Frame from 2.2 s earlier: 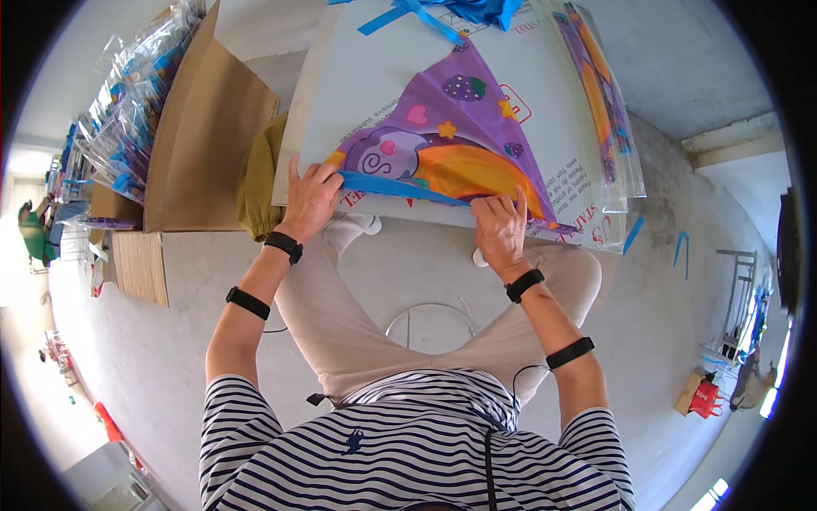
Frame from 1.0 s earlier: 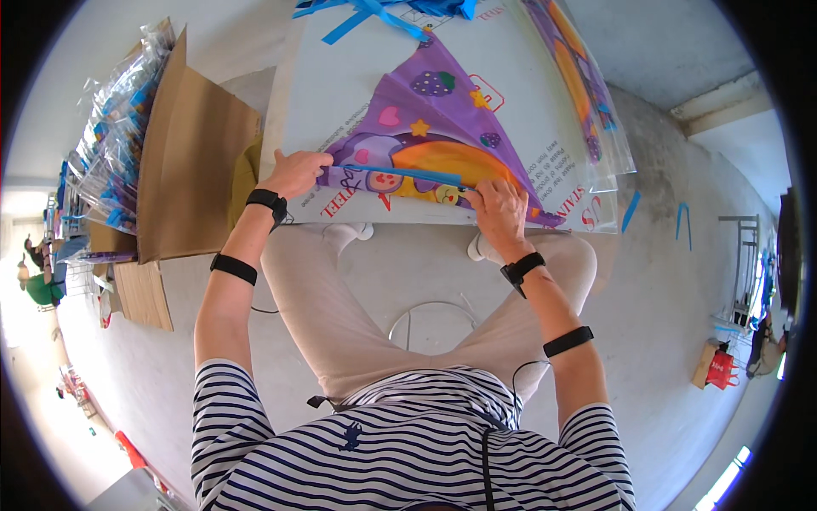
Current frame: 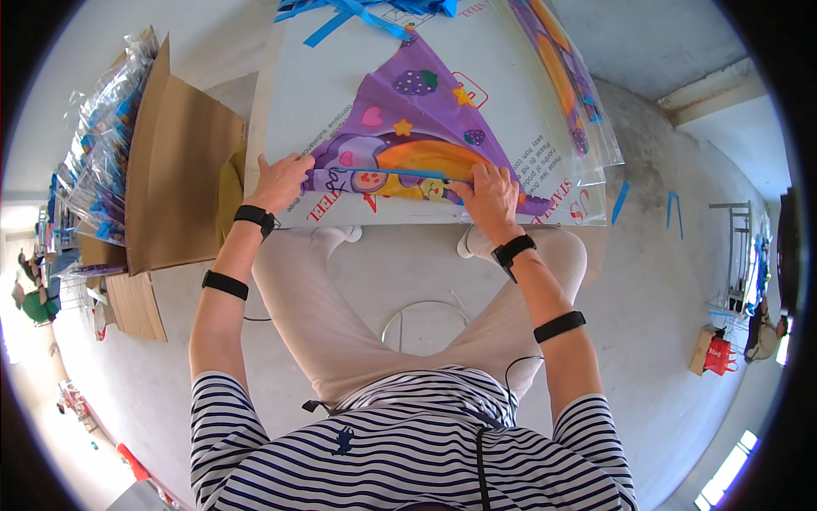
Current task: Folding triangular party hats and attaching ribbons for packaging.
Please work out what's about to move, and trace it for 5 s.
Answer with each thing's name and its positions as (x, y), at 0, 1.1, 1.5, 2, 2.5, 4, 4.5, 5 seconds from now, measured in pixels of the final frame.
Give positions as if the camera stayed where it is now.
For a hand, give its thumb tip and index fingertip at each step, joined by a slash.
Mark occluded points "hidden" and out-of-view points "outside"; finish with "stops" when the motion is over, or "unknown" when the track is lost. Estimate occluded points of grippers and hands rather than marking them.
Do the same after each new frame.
left hand: (293, 176)/(305, 172) (296, 177)/(308, 173) (298, 179)/(303, 171) (304, 179)/(300, 177) (296, 176)/(293, 173) (389, 203)/(389, 178) (392, 198)/(389, 175) (385, 168)/(380, 160)
right hand: (453, 187)/(472, 181) (432, 185)/(435, 173) (432, 177)/(434, 172) (433, 177)/(432, 172) (435, 177)/(434, 172) (457, 208)/(456, 191) (491, 196)/(490, 184) (518, 176)/(522, 175)

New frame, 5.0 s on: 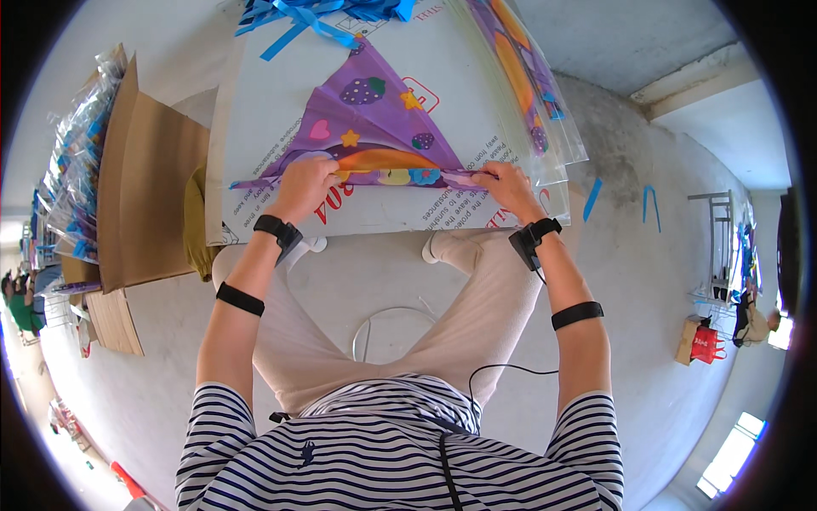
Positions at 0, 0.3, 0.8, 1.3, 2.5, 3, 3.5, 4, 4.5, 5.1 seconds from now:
left hand: (336, 178)/(332, 171) (337, 168)/(332, 165) (343, 168)/(336, 166) (344, 167)/(337, 165) (276, 172)/(268, 168) (320, 205)/(296, 163) (371, 205)/(360, 167) (382, 217)/(370, 170) stops
right hand: (474, 178)/(478, 177) (475, 178)/(482, 176) (475, 180)/(485, 176) (398, 197)/(396, 156) (359, 221)/(356, 174) (361, 219)/(356, 174) (354, 216)/(354, 170) (455, 200)/(477, 172) (431, 154)/(444, 130) (439, 164)/(456, 139)

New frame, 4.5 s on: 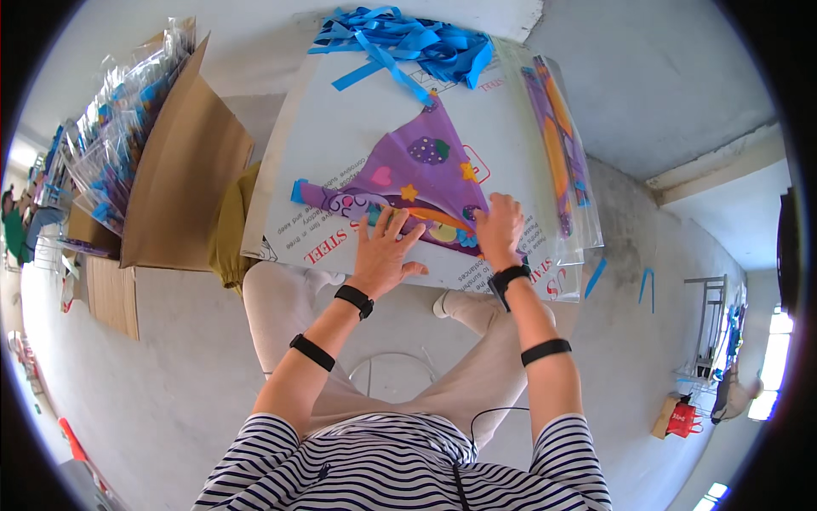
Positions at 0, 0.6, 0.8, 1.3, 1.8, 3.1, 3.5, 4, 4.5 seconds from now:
left hand: (424, 271)/(421, 228) (421, 267)/(421, 227) (421, 268)/(422, 227) (419, 267)/(420, 227) (412, 260)/(419, 228) stops
right hand: (472, 220)/(487, 200) (476, 230)/(495, 210) (479, 228)/(491, 222) (471, 225)/(477, 206) (419, 252)/(418, 211) (468, 222)/(492, 200) (475, 222)/(486, 215) (482, 218)/(483, 205) (474, 226)/(461, 204)

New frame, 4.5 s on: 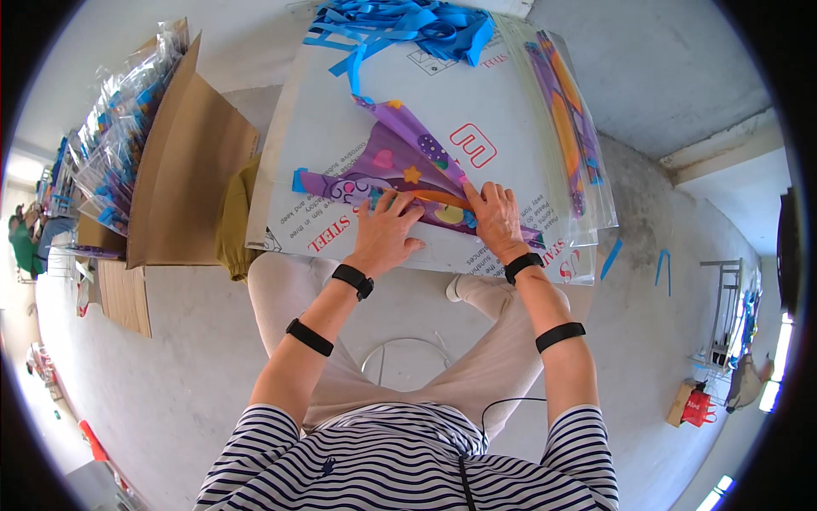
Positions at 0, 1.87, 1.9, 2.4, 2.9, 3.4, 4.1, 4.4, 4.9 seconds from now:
blue ribbon tail: (356, 61) (356, 61) (356, 61) (356, 61) (356, 61) (330, 76) (291, 83) (335, 88) (443, 177)
left hand: (416, 246)/(419, 211) (427, 252)/(427, 207) (427, 251)/(425, 205) (427, 252)/(419, 206) (414, 240)/(415, 208) (357, 105)/(333, 120) (251, 48)/(256, 51) (429, 130)/(424, 123) (541, 229)/(537, 208)
right hand: (482, 207)/(467, 184) (465, 207)/(473, 195) (466, 207)/(473, 195) (474, 202)/(472, 179) (426, 228)/(435, 186) (423, 234)/(435, 193) (421, 233)/(434, 192) (420, 228)/(431, 189) (415, 228)/(430, 190)

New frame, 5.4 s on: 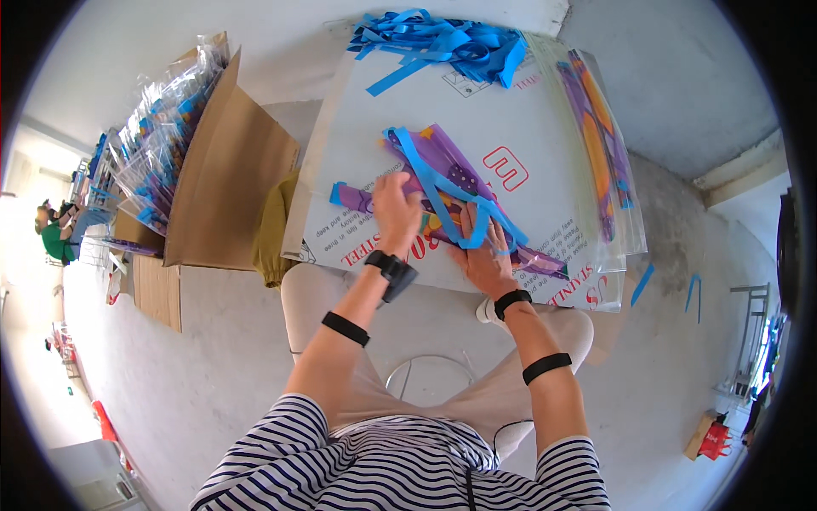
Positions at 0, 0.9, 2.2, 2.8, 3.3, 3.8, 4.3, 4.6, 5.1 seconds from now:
blue ribbon tail: (457, 198) (460, 193) (448, 179) (460, 188) (460, 188) (460, 188) (460, 192) (452, 180) (464, 186)
left hand: (415, 191)/(404, 174) (417, 214)/(423, 208) (419, 182)/(423, 174) (444, 213)/(449, 193) (446, 232)/(456, 196) stops
right hand: (453, 249)/(466, 210) (451, 252)/(466, 212) (446, 249)/(459, 210) (452, 251)/(466, 210) (452, 253)/(469, 211) (453, 252)/(468, 212) (489, 256)/(500, 229) (466, 236)/(472, 194) (508, 221)/(504, 217)

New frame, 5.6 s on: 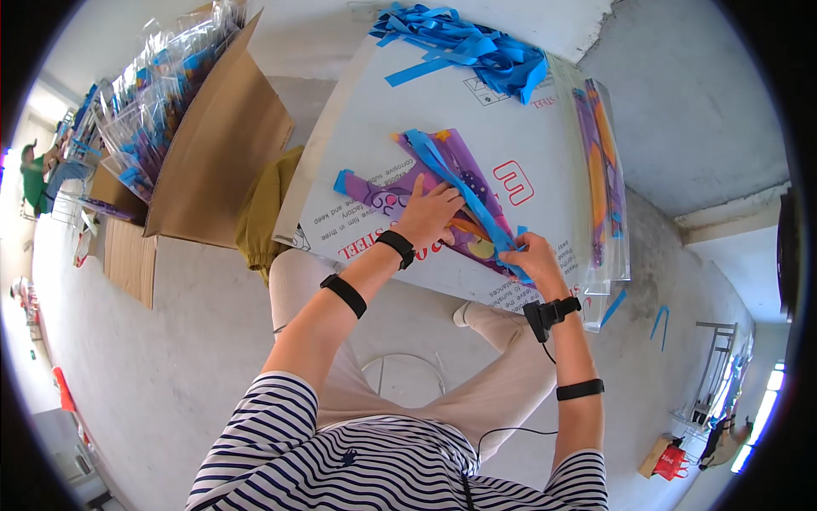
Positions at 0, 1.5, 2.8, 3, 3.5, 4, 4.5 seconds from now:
blue ribbon tail: (472, 202) (465, 187) (489, 201) (482, 203) (488, 206) stops
right hand: (502, 254)/(510, 252) (420, 149)/(419, 132) (512, 211)/(515, 214) (504, 204)/(513, 209) (494, 232)/(502, 225) (528, 212)/(538, 208) (499, 220)/(505, 218)

